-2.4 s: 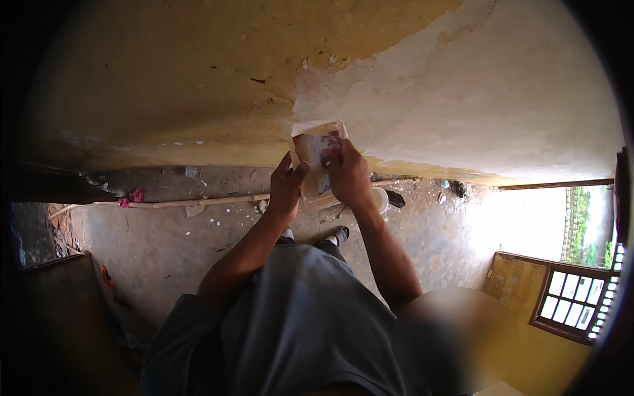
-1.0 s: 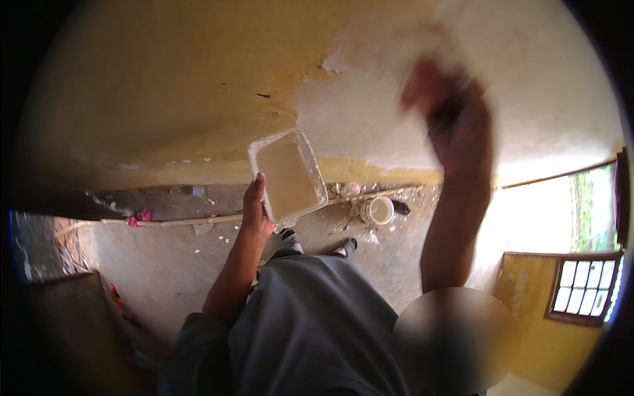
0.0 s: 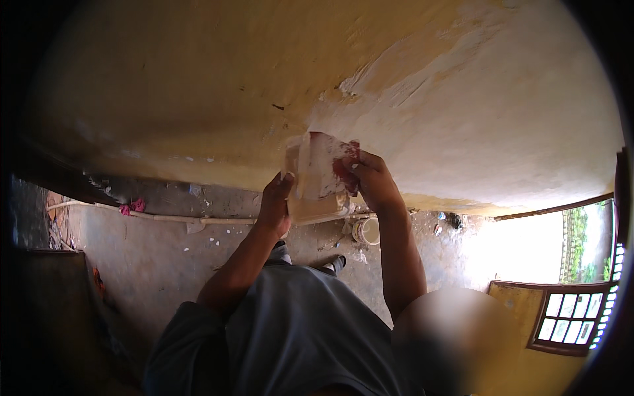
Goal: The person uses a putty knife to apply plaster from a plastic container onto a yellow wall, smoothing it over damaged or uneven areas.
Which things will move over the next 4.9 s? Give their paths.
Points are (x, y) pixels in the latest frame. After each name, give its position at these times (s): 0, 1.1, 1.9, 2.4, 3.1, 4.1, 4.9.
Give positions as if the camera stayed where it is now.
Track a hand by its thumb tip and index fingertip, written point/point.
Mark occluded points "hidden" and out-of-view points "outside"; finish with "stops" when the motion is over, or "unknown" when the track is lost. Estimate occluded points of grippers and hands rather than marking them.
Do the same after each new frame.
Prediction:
rectangular plastic plaster container: (315, 180) (292, 182) (284, 185) (284, 187) (282, 185) (287, 189) (273, 191)
wide red putty knife: (327, 165) (424, 85) (382, 121) (465, 75) (417, 68) hidden (447, 40)
left hand: (289, 175)/(297, 167) (264, 179)/(277, 174) (258, 180)/(270, 175) (256, 183)/(269, 177) (256, 183)/(269, 176) (260, 184)/(274, 179) (248, 190)/(263, 184)
right hand: (347, 162)/(340, 163) (437, 84)/(419, 91) (386, 108)/(385, 112) (487, 88)/(474, 87) (434, 78)/(431, 61) outside (428, 70)/(438, 64)

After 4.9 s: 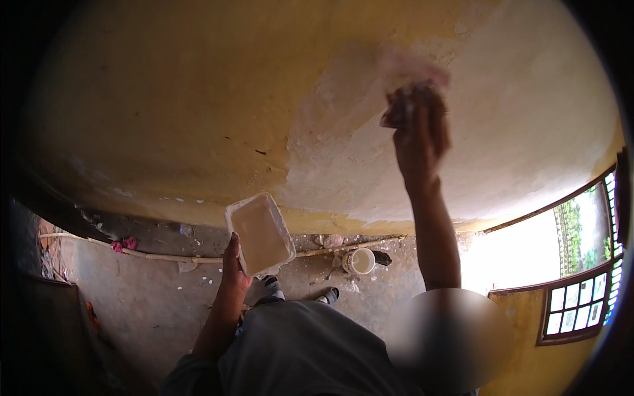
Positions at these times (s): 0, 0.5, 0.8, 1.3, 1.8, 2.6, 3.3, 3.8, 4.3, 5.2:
rectangular plastic plaster container: (260, 234) (258, 229) (259, 233) (251, 236) (248, 234) (256, 239) (282, 229) (311, 229) (310, 230) (287, 219)
wide red putty knife: (412, 79) (419, 68) (336, 181) (314, 186) (337, 196) (341, 198) (354, 201) (321, 215) (312, 223) outside
left hand: (236, 234)/(250, 227) (232, 231)/(246, 223) (232, 232)/(245, 224) (224, 237)/(237, 227) (222, 234)/(236, 224) (228, 238)/(241, 230) (260, 225)/(270, 220) (296, 224)/(298, 214) (296, 226)/(297, 216) (264, 215)/(275, 209)
right hand: (395, 113)/(404, 105) (394, 99)/(405, 90) (323, 195)/(330, 181) (305, 202)/(305, 193) (323, 210)/(326, 197) (326, 213)/(328, 201) (355, 212)/(357, 202) (323, 222)/(330, 212) (322, 223)/(330, 210) outside

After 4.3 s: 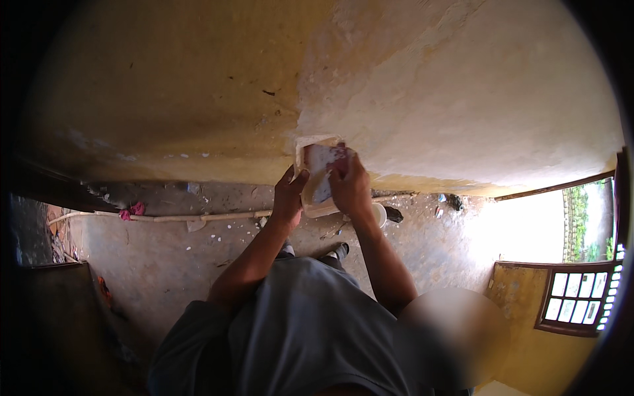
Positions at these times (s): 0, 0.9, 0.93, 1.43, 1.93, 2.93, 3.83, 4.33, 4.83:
rectangular plastic plaster container: (321, 176) (296, 165) (296, 165) (291, 168) (289, 171) (288, 172) (293, 170) (291, 169) (310, 185)
wide red putty knife: (323, 168) hidden hidden hidden hidden outside hidden outside (317, 186)
left hand: (305, 172)/(306, 162) (271, 161)/(283, 156) (270, 161)/(281, 156) (264, 166)/(275, 159) (263, 168)/(275, 163) (263, 169)/(276, 163) (268, 167)/(280, 162) (264, 164)/(277, 161) (287, 159)/(310, 160)

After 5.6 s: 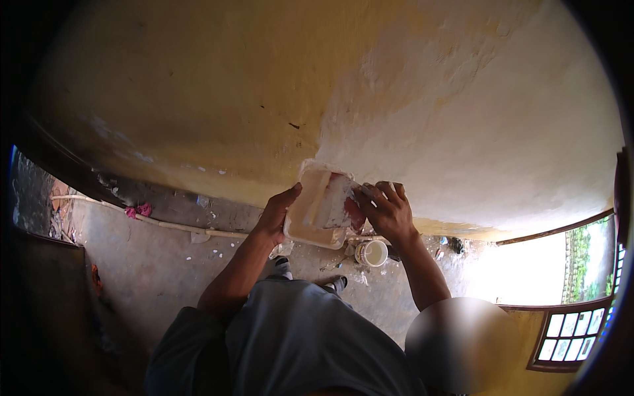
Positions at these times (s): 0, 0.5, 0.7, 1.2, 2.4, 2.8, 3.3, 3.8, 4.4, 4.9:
rectangular plastic plaster container: (319, 204) (321, 193) (324, 193) (327, 197) (317, 202) (312, 204) (313, 204) (315, 203) (300, 201) (313, 205)
wide red putty knife: (337, 202) (347, 204) (348, 204) (347, 208) (525, 9) outside hidden hidden hidden outside
left hand: (299, 184)/(316, 187) (301, 175)/(318, 179) (303, 174)/(320, 179) (308, 179)/(324, 184) (296, 187)/(308, 187) (289, 191)/(302, 189) unknown
right hand: (366, 204)/(358, 192) (374, 206)/(367, 194) (375, 207)/(370, 195) (364, 224)/(359, 213) (558, 27)/(550, 7) unknown

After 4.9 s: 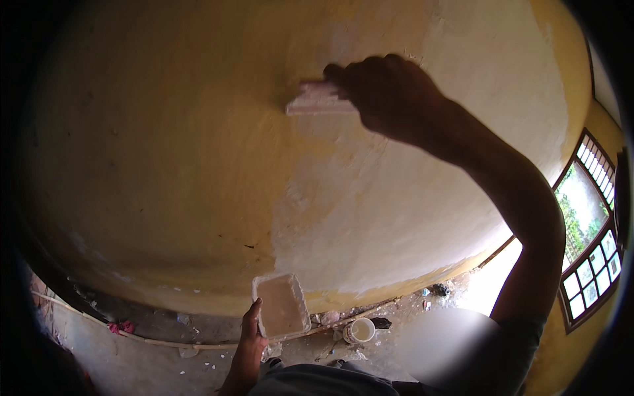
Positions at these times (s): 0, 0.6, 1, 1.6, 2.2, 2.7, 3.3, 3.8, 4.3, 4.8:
rectangular plastic plaster container: (281, 307) (282, 305) (283, 307) (278, 306) (277, 307) (289, 310) (299, 318) (288, 310) (226, 303) (226, 325)
wide red putty knife: (321, 99) (412, 48) (455, 31) (369, 58) (420, 96) (362, 247) (305, 318) (313, 300) (294, 283) (278, 267)
left hand: (259, 300)/(269, 296) (259, 299)/(269, 296) (261, 301)/(271, 296) (257, 300)/(268, 296) (256, 301)/(267, 295) (266, 301)/(279, 298) (283, 306)/(294, 302) (268, 299)/(284, 296) (201, 301)/(213, 293) (201, 324)/(212, 318)
right hand: (359, 90)/(331, 72) outside (464, 42)/(468, 43) (398, 59)/(398, 49) (451, 101)/(452, 91) (381, 262)/(377, 255) (322, 326)/(309, 320) (332, 313)/(329, 306) (299, 296)/(297, 288) (293, 268)/(294, 266)

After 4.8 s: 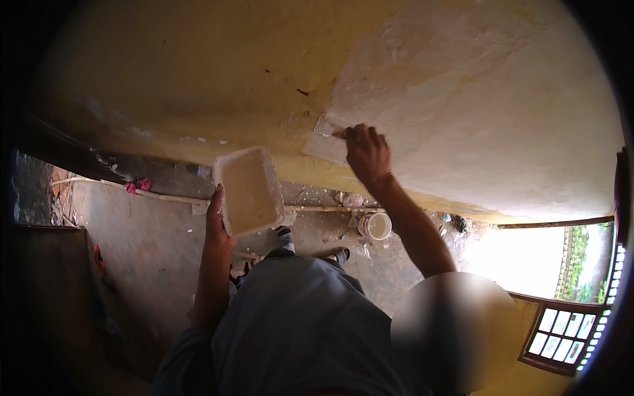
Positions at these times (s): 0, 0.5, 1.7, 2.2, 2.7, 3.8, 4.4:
rectangular plastic plaster container: (249, 191) (267, 189) (277, 196) (272, 196) (282, 197) stops
wide red putty knife: (333, 131) (495, 50) hidden (360, 139) hidden (420, 23) hidden
left hand: (219, 188)/(233, 179) (228, 188)/(242, 180) (248, 186)/(263, 180) (244, 188)/(258, 181) (253, 187)/(269, 180) (255, 188)/(275, 182) (260, 186)/(277, 181)
right hand: (351, 138)/(353, 136) (454, 37)/(456, 39) (549, 37)/(538, 35) (372, 143)/(371, 144) unknown

